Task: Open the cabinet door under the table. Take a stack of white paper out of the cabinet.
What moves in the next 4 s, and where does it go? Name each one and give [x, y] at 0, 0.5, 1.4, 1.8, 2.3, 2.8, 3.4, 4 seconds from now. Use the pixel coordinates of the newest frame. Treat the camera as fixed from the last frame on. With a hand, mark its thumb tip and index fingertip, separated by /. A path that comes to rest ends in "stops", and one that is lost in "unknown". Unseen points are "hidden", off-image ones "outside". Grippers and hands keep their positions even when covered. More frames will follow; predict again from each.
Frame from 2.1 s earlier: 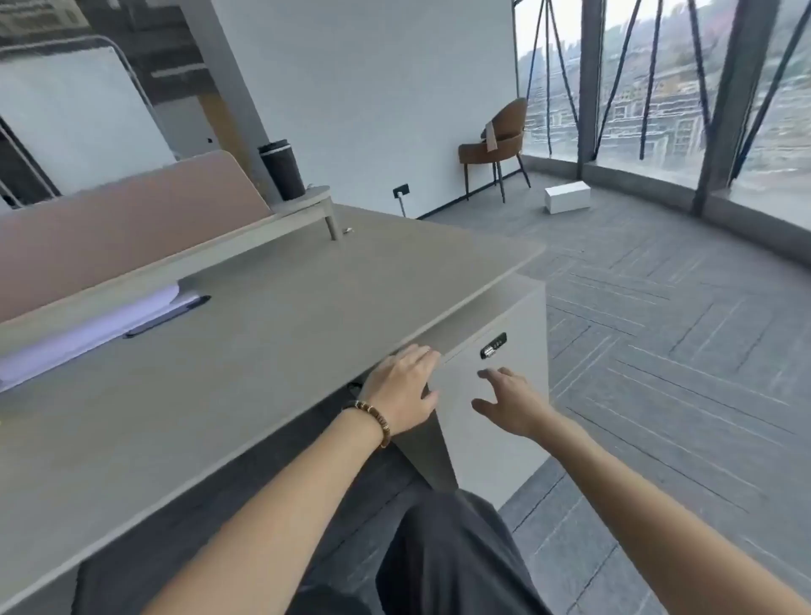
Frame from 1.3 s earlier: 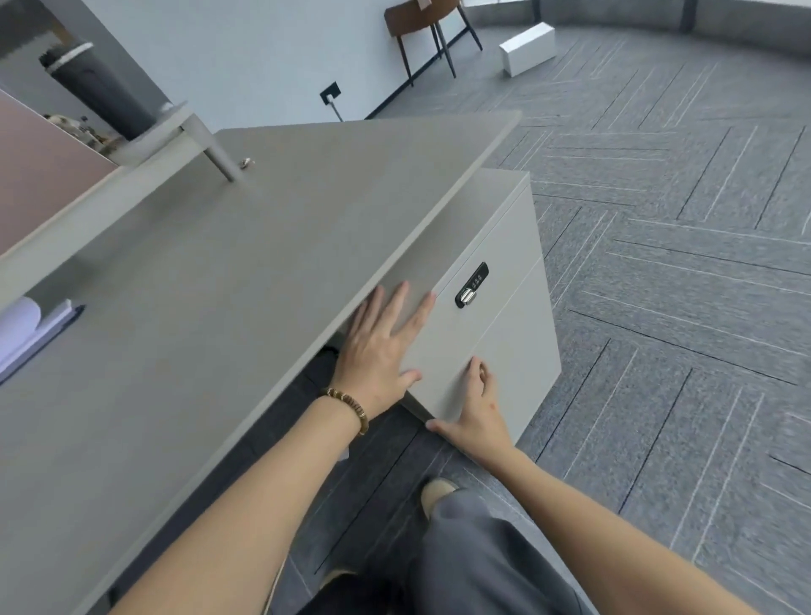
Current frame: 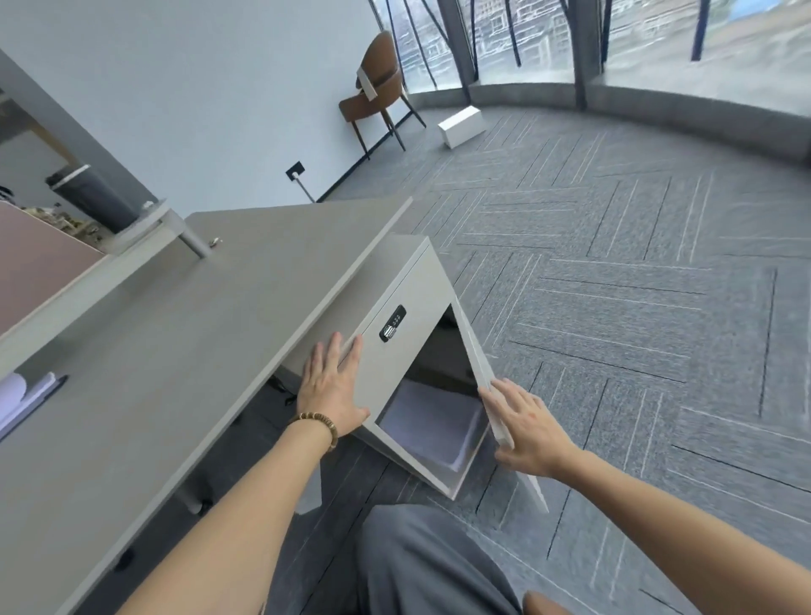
grey cabinet door: [497, 399] [531, 365] [548, 350] stops
stack of white paper: [433, 422] [433, 422] [433, 422] [433, 422] [433, 422] [435, 418] [435, 418] [470, 447]
left hand: [368, 407]/[353, 332] [378, 403]/[351, 329] [424, 398]/[412, 373] [452, 415]/[429, 399] [450, 433]/[428, 421] [455, 445]/[422, 448] [463, 444]/[428, 451] [480, 483]/[461, 495]
right hand: [497, 446]/[483, 386] [544, 372]/[564, 323] [493, 362]/[509, 333] [468, 383]/[478, 367] [465, 400]/[474, 387] [462, 406]/[469, 392] [477, 408]/[479, 406] [516, 446]/[514, 444]

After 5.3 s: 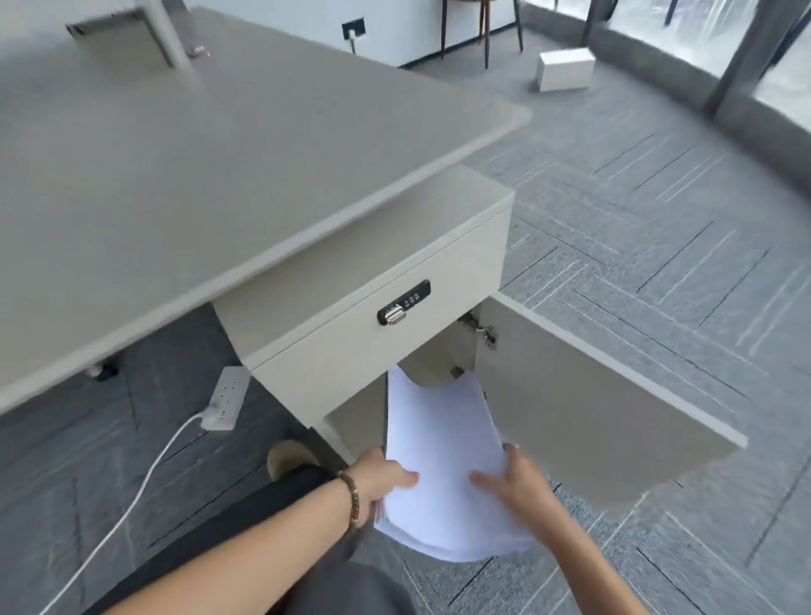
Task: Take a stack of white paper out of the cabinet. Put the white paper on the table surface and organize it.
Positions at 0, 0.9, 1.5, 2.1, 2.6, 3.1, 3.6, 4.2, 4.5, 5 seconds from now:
stack of white paper: [444, 463] hidden outside outside outside outside outside [77, 83] [156, 83] [189, 93]

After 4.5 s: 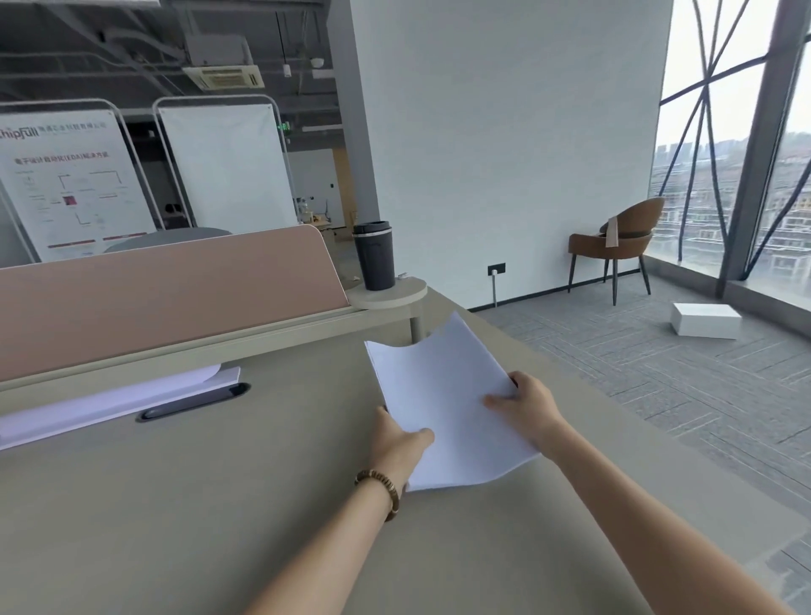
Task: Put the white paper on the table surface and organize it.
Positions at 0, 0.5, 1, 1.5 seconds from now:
stack of white paper: [449, 403] [457, 399] [461, 392] [461, 391]
left hand: [429, 436]/[409, 420] [437, 415]/[415, 405] [445, 406]/[409, 404] [446, 409]/[406, 409]
right hand: [487, 400]/[498, 396] [489, 394]/[505, 393] [489, 386]/[511, 384] [495, 386]/[511, 382]

